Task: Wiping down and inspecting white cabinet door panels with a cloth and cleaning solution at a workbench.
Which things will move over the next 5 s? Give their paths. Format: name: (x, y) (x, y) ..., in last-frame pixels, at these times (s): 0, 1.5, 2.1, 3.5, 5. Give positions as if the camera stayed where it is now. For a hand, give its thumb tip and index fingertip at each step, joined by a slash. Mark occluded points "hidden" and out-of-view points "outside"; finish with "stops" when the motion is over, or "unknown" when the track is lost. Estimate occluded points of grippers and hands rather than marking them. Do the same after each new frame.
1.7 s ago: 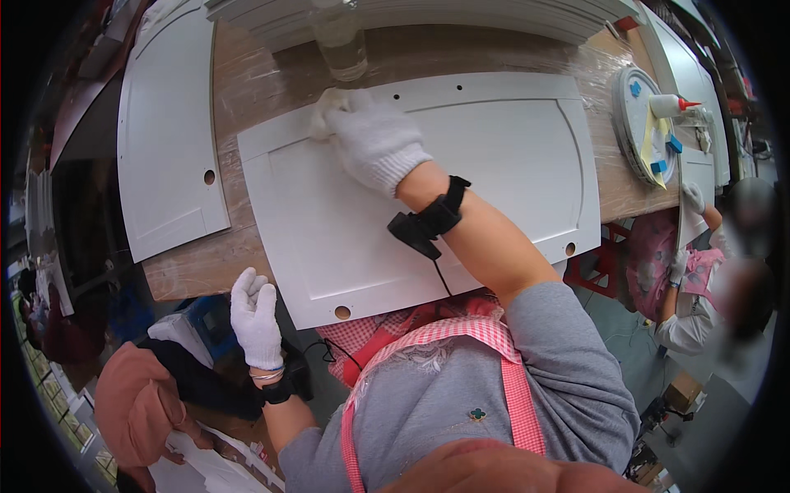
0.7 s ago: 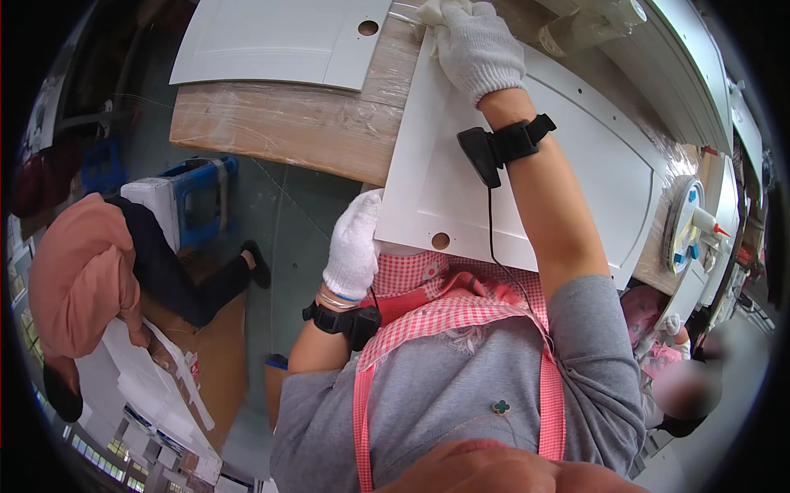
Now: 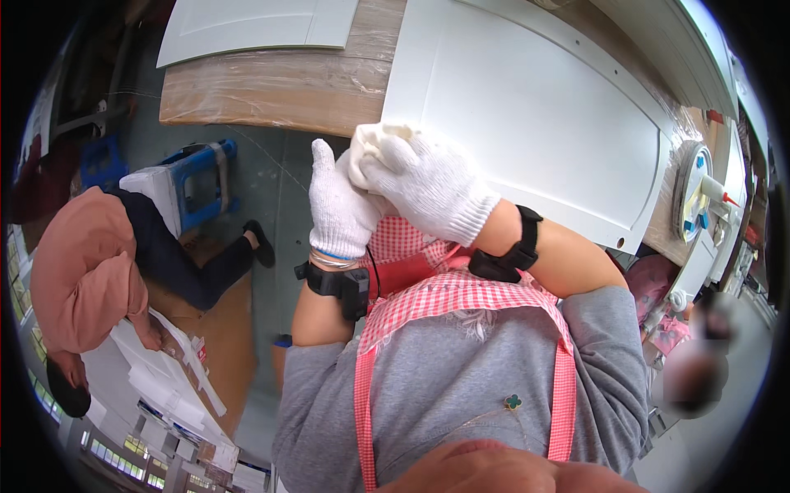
white cabinet door panel: (543, 123) (543, 130) (534, 119) (541, 116) (585, 183)
white wiping cloth: (370, 145) (641, 236) (650, 187) (703, 158) (695, 467)
left hand: (309, 141)/(384, 135) (336, 132)/(341, 127) (336, 135)/(336, 130) (345, 137)/(342, 137) (675, 367)/(717, 374)
right hand: (398, 178)/(384, 160) (628, 234)/(634, 231) (640, 189)/(648, 187) (702, 155)/(690, 141) (570, 333)/(558, 324)

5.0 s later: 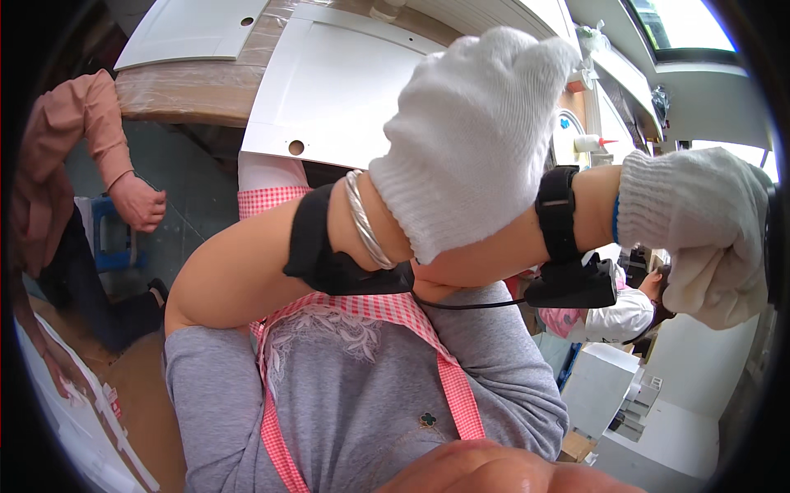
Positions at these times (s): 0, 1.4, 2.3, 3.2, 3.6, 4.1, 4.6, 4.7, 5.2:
white wiping cloth: (710, 281) (706, 246) (701, 228) (693, 213) (692, 227) (684, 206) (661, 149) (650, 120) (383, 43)
left hand: (534, 127)/(565, 77) (494, 172)/(471, 172) (458, 192)/(487, 186) (439, 189)/(459, 181) (468, 189)/(486, 180) (441, 181)/(452, 169) (413, 171)/(432, 171) (359, 146)/(373, 140) (302, 153)/(295, 139)
right hand: (453, 247)/(438, 246) (449, 241)/(443, 241) (432, 244)/(425, 244) (447, 242)/(447, 237) (443, 246)/(434, 246) (450, 244)/(451, 242) (447, 141)/(436, 128) (475, 86)/(466, 70) (393, 60)/(398, 45)

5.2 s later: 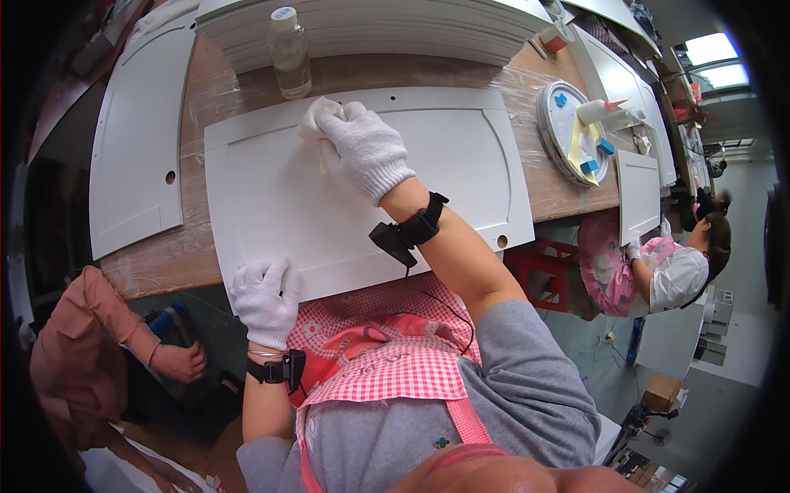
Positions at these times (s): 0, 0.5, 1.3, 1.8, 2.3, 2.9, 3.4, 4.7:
white cabinet door panel: (364, 191) (364, 191) (364, 191) (377, 188) (380, 193) (372, 186) (369, 170) (369, 170)
white wiping cloth: (318, 121) (428, 112) (394, 217) (538, 194) (515, 231) (522, 201) (529, 209) (512, 181)
clear plastic bottle with white cap: (290, 57) (290, 57) (290, 57) (290, 57) (290, 57) (290, 57) (290, 57) (420, 233)
left hand: (294, 276)/(282, 264) (287, 269)/(278, 262) (275, 260)/(267, 251) (274, 260)/(265, 251) (275, 255)/(266, 247) (270, 250)/(263, 242) (259, 101)/(233, 91) (398, 240)/(404, 202)
right hand: (340, 136)/(337, 113) (422, 128)/(428, 115) (410, 234)/(408, 211) (526, 202)/(530, 188) (504, 244)/(510, 232) (520, 213)/(528, 200) (527, 218)/(534, 199) (508, 190)/(516, 179)

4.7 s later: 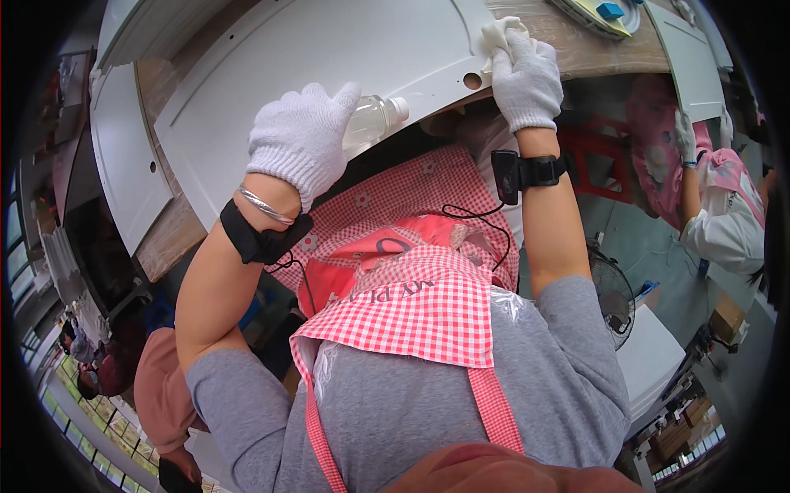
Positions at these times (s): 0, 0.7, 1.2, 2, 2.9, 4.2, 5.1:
white cabinet door panel: (315, 68) (315, 68) (315, 68) (284, 93) (306, 88) (272, 111) (275, 100)
white wiping cloth: (499, 38) (510, 46) (522, 44) (475, 48) (472, 68) (247, 201) (371, 99)
clear plastic bottle with white cap: (364, 123) (153, 45) (167, 55) (142, 60) stops
left hand: (348, 137)/(344, 95) (199, 37)/(157, 37) (176, 36)/(150, 38) (234, 193)/(215, 192) (226, 187)/(203, 190) (217, 228)/(217, 218) (253, 226)/(245, 221)
right hand: (496, 50)/(505, 35) (512, 59)/(516, 33) (523, 57)/(526, 31) (482, 60)/(472, 30) (463, 87)/(465, 72) (270, 205)/(259, 197) (425, 111)/(349, 89)

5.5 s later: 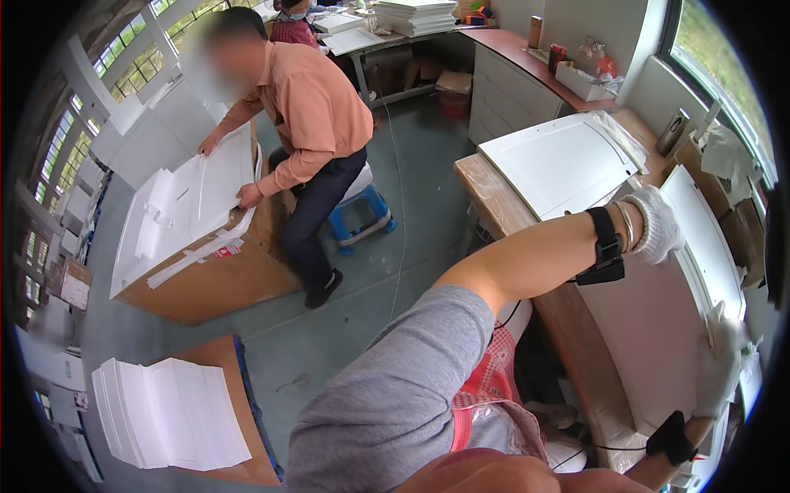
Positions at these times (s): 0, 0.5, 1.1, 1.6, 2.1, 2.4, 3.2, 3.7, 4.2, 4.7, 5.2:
white cabinet door panel: (648, 327) (661, 332) (661, 322) (682, 354) (675, 346) (669, 332) (661, 318) (653, 305) (654, 308) (624, 333) (591, 352)
white wiping cloth: (720, 323) (748, 351) (731, 360) (714, 351) (732, 403) (732, 393) (723, 329) (716, 292) (677, 390) (640, 444) (677, 418)
left hand: (662, 263)/(665, 254) (689, 269)/(680, 234) (683, 269)/(674, 232) (699, 288)/(696, 271) (694, 286)/(689, 254) (686, 251)/(664, 218) (686, 240)/(663, 217) (682, 198)/(668, 192) (673, 201)/(657, 187) (567, 251)/(559, 243) (536, 285)/(531, 257)
right hand: (708, 342)/(715, 324) (738, 366)/(739, 361) (732, 352)/(730, 355) (712, 292)/(713, 298) (734, 397)/(729, 400) (733, 390)/(729, 394) (725, 325)/(726, 329) (715, 291)/(720, 290) unknown

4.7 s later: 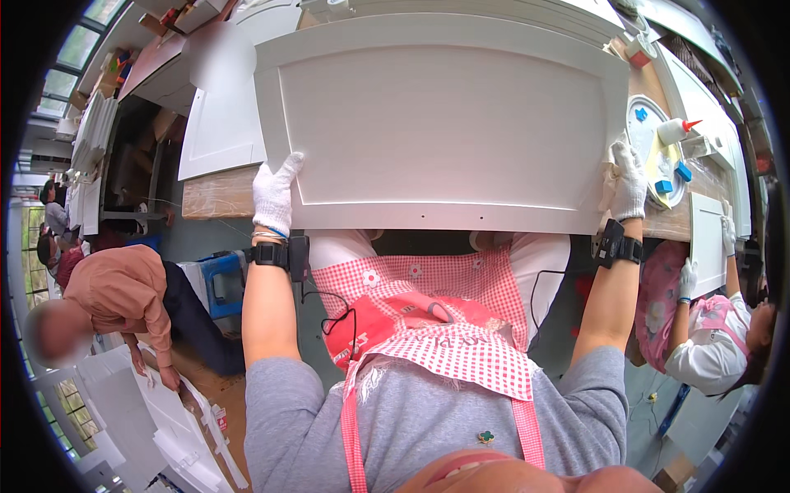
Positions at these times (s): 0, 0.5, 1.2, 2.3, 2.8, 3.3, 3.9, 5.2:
white cabinet door panel: (447, 123) (442, 177) (451, 182) (435, 181) (446, 174) (444, 162) (434, 177) (460, 166)
white wiping cloth: (610, 173) (618, 122) (353, 151) (490, 131) (330, 195) (330, 189) (326, 193) (575, 175)
left hand: (298, 154)/(295, 152) (321, 204)/(297, 188) (324, 209)/(312, 191) (315, 223)/(339, 215) (304, 217)/(349, 207) (311, 224)/(355, 215) (297, 224)/(348, 207) (332, 216)/(340, 215)
right hand: (621, 145)/(616, 140) (616, 129)/(616, 120) (352, 154)/(354, 146) (486, 135)/(497, 125) (339, 208)/(331, 200) (333, 201)/(329, 194) (337, 216)/(328, 207) (558, 183)/(562, 171)

